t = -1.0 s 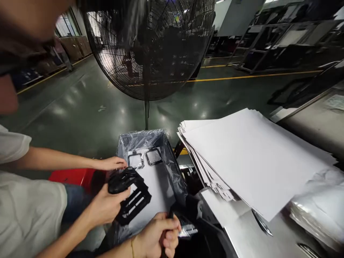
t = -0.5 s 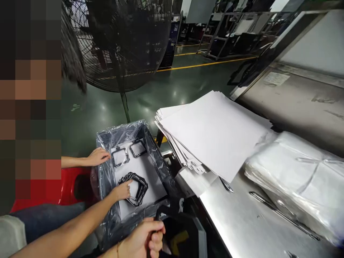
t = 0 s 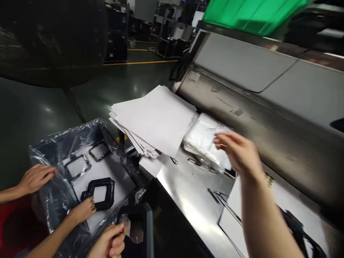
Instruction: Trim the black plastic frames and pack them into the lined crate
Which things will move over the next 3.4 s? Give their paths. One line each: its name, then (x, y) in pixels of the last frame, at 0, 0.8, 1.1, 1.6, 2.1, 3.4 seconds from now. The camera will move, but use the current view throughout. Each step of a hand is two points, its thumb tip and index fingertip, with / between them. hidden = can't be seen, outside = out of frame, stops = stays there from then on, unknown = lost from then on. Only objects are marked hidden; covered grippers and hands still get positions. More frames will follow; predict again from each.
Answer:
black plastic frame: (137, 228) (132, 216) (132, 216) (121, 226) (124, 239) outside
clear plastic bag: hidden (210, 137) (169, 163) (143, 226) (137, 225) (115, 245)
left hand: (108, 214)/(111, 213) (82, 189)/(87, 187) (87, 188)/(92, 187) (98, 207)/(102, 207) (99, 222)/(106, 214) (100, 229)/(104, 227)

